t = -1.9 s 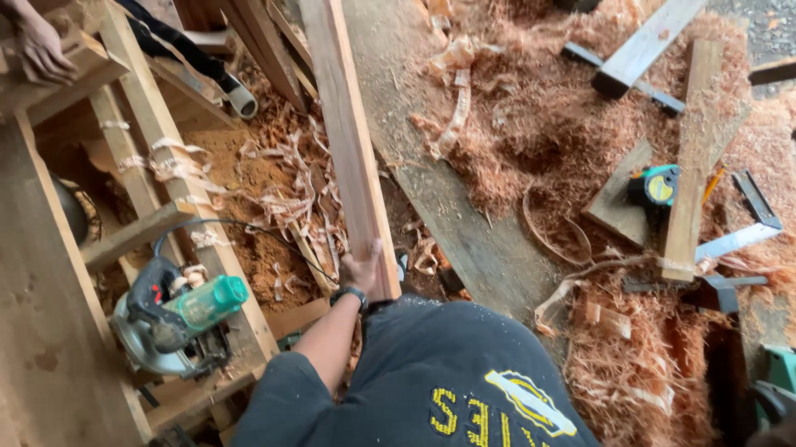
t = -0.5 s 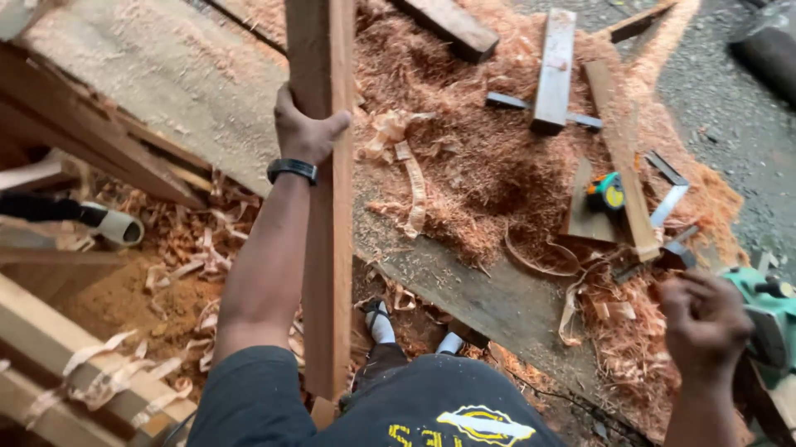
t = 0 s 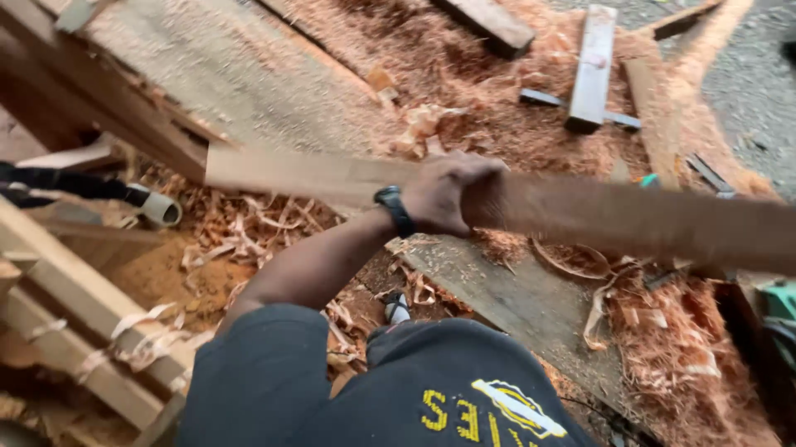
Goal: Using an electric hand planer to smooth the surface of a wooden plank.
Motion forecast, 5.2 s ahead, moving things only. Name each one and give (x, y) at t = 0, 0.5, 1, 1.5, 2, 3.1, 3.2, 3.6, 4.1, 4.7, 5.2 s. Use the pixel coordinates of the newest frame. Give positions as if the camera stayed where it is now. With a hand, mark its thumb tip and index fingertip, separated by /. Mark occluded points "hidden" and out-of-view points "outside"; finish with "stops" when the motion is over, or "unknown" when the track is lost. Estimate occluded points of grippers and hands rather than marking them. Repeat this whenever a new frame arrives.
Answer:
long wooden plank: (510, 202) (399, 220) (339, 185) (412, 247) stops
green electric hand planer: (781, 317) (781, 317) (781, 317) (781, 317) outside (547, 349) (533, 337) (419, 254) (537, 357) (453, 297) (545, 367)
left hand: (465, 228)/(504, 169) (372, 206)/(400, 186) (393, 263)/(401, 220) (501, 384)/(507, 372) (436, 321)/(406, 299) (410, 414)/(399, 407) (407, 414)/(396, 408) (410, 415)/(400, 411) (414, 410)/(401, 403) (406, 415)/(395, 410) (411, 407)/(399, 402)

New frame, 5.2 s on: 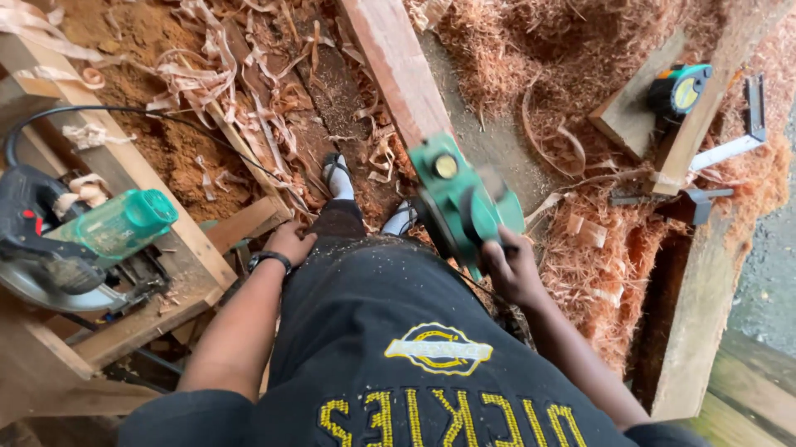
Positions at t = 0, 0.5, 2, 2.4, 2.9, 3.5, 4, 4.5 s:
green electric hand planer: (465, 205) (429, 136) (433, 90) (430, 88) (474, 178) (389, 38) (464, 212) (434, 153)
right hand: (484, 240)/(479, 251) (444, 162)/(441, 190) (449, 94)/(449, 128) (445, 92)/(449, 128) (491, 207)/(486, 228) (419, 13)/(407, 52) (480, 242)/(476, 255) (441, 177)/(440, 199)

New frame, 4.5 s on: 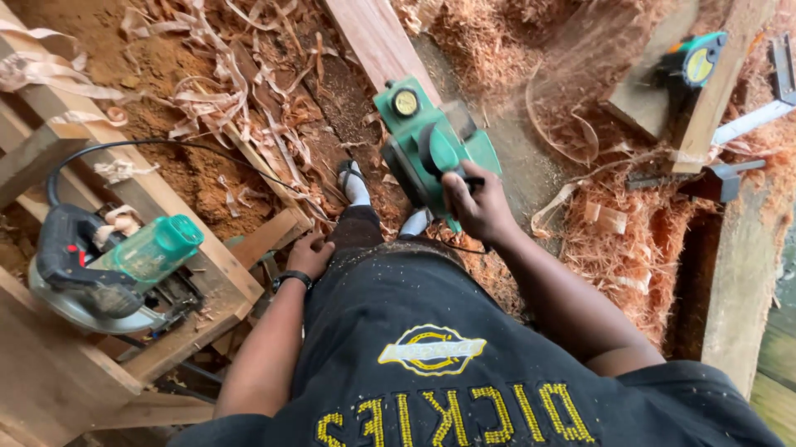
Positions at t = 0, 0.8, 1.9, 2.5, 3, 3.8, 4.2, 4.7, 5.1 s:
green electric hand planer: (435, 149) (486, 193) (357, 18) (469, 193) (452, 178) outside (481, 178) (470, 168) (426, 98)
left hand: (334, 241)/(326, 235) (329, 237)/(321, 231) (316, 250)/(308, 245) (333, 238)/(326, 234) (333, 231)/(325, 225) (308, 235)/(308, 234) (323, 231)/(315, 225) (342, 221)/(332, 214) (320, 237)/(312, 233)
right hand: (445, 172)/(446, 195) (510, 223)/(505, 239) outside/(376, 39) (490, 224)/(486, 237) (470, 213)/(468, 227) outside (501, 209)/(496, 224) (492, 200)/(485, 217) (446, 112)/(446, 143)

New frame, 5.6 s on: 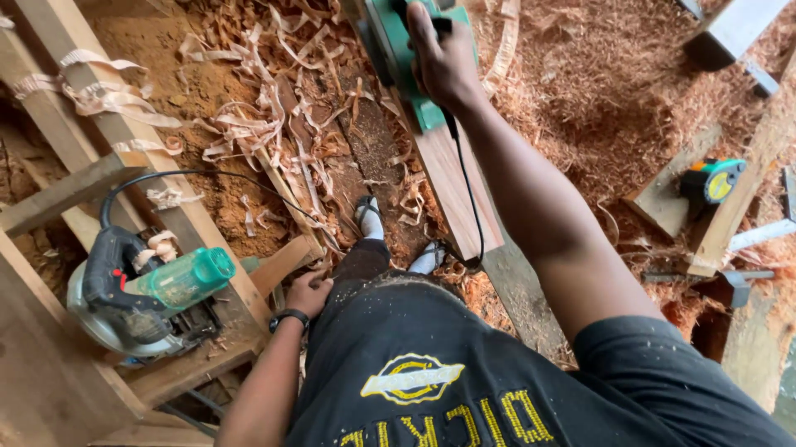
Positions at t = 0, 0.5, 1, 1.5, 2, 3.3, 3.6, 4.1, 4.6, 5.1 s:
long wooden plank: (453, 176) (453, 176) (461, 231) (574, 392) (576, 334) (487, 231) stops
green electric hand planer: (408, 40) (521, 166) (635, 351) (632, 356) (618, 357) (494, 264) (463, 200) (503, 251) (501, 253) (478, 216)
left hand: (330, 279)/(327, 272) (398, 221)/(404, 221) (456, 220)/(435, 222) (533, 315)/(518, 260) (538, 297)/(511, 228) (351, 291)/(338, 283) (344, 290)/(333, 281) (348, 283)/(337, 272) (364, 269)/(351, 255) (342, 288)/(329, 279)
right hand: (415, 7)/(416, 52) (558, 180)/(560, 219) (684, 413)/(651, 409) (673, 407)/(629, 384) (651, 399)/(613, 377) (498, 290)/(494, 305) (459, 210)/(460, 233) (514, 269)/(512, 291) (517, 280)/(511, 296) (493, 229)/(488, 253)

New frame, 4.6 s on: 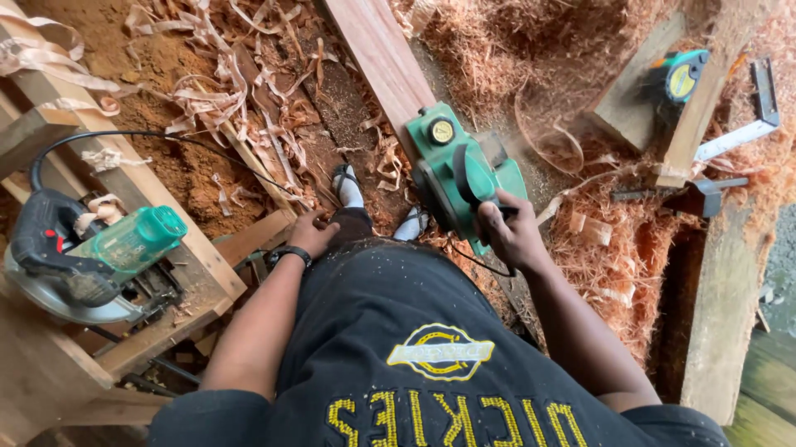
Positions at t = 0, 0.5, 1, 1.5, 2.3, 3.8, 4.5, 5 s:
long wooden plank: (381, 60) (381, 60) (381, 60) (381, 60) (381, 60) (415, 73) (400, 99) (389, 75)
green electric hand planer: (463, 175) (429, 128) (454, 196) (385, 77) (499, 126) (570, 265) (518, 230) (469, 172)
left hand: (337, 224)/(324, 213) (316, 247)/(304, 240) (330, 236)/(318, 227) (310, 233)/(299, 228) (369, 143)/(379, 154) (394, 81)/outside (430, 190)/(385, 140) (341, 236)/(317, 215)
right hand: (481, 202)/(478, 221) (445, 140)/(445, 171) (469, 232)/(467, 245) (392, 87)/(395, 121) (527, 142)/(526, 180) (598, 293)/(568, 288) (541, 266)/(532, 278) (485, 201)/(482, 221)

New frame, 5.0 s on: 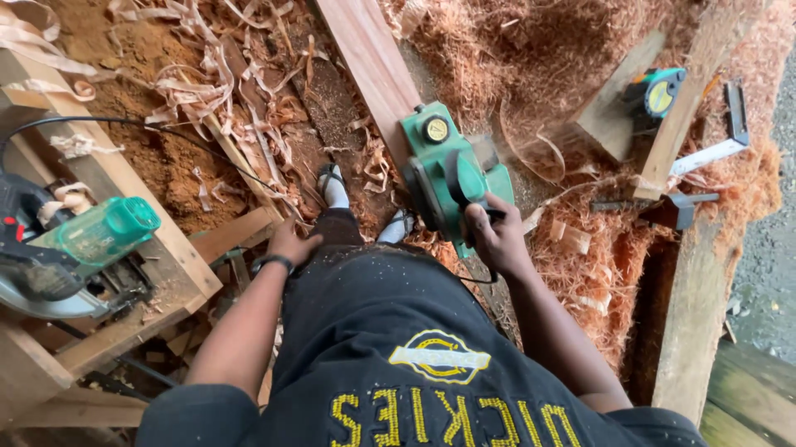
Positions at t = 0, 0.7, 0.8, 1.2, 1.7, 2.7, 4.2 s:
green electric hand planer: (454, 175) (442, 206) (446, 219) (427, 187) (360, 64) (453, 204) outside
left hand: (323, 237)/(299, 213) (316, 250)/(302, 250) (317, 249)/(301, 250) (323, 239)/(306, 232) (295, 226)/(284, 226) (316, 222)/(305, 220) (274, 217)/(268, 212)
right hand: (469, 205)/(466, 224) (458, 233)/(457, 251) (461, 252)/(461, 265) (433, 221)/(435, 235) (360, 79)/(368, 111) (471, 244)/(470, 254) outside

